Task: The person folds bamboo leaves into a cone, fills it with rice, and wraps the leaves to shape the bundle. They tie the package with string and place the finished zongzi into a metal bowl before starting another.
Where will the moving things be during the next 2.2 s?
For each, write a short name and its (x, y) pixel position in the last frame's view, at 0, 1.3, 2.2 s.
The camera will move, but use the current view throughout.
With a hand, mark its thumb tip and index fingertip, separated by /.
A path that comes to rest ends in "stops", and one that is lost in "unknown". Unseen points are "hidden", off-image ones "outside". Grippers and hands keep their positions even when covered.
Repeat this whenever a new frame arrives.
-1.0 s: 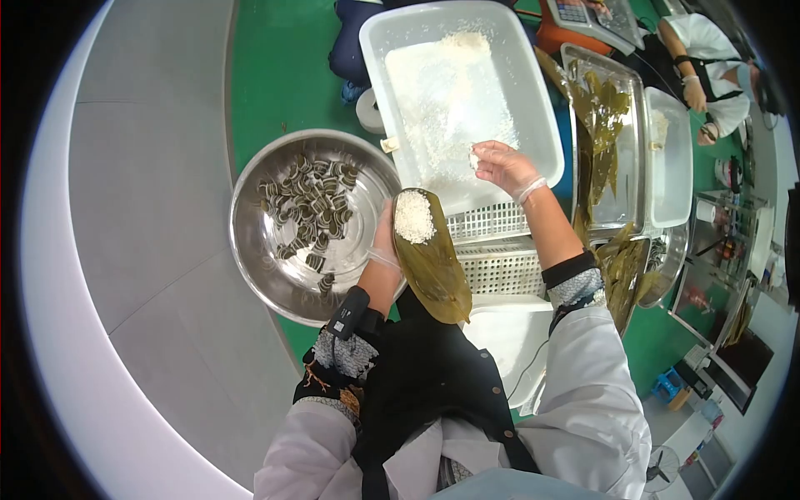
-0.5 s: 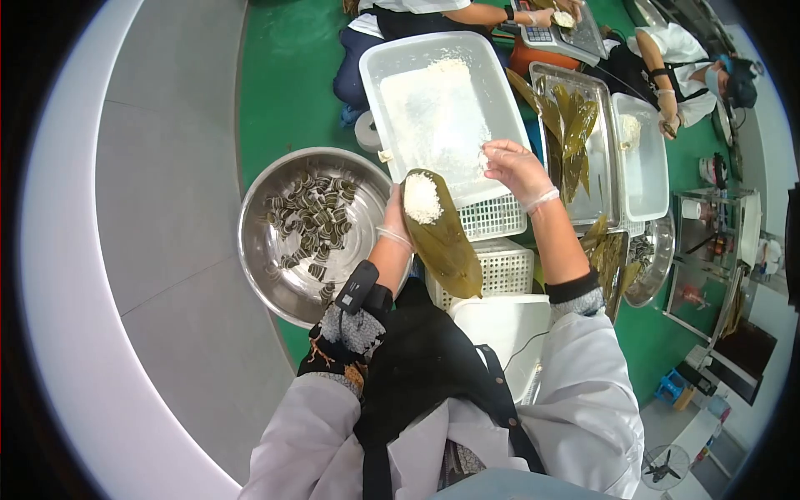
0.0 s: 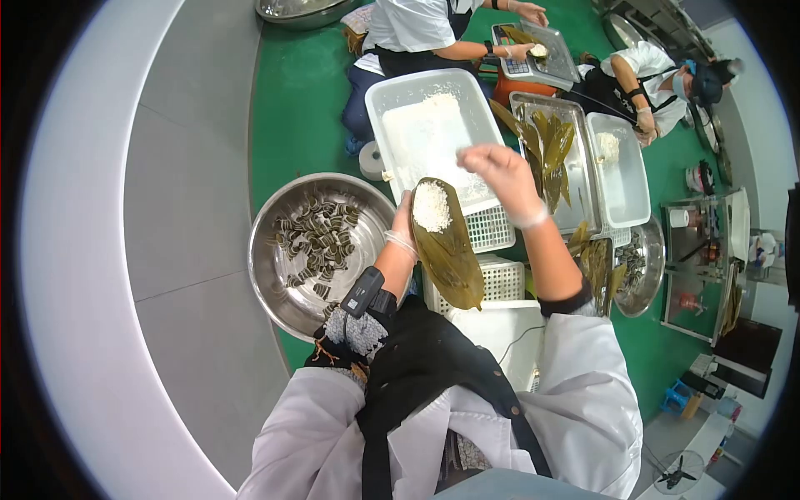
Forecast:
bamboo leaf cone filled with rice: (446, 242) (419, 314) (417, 341)
left hand: (409, 190)/(434, 188) (360, 250)/(403, 240) (359, 256)/(403, 252)
right hand: (464, 167)/(457, 152) (408, 315)/(407, 306) (419, 351)/(419, 341)

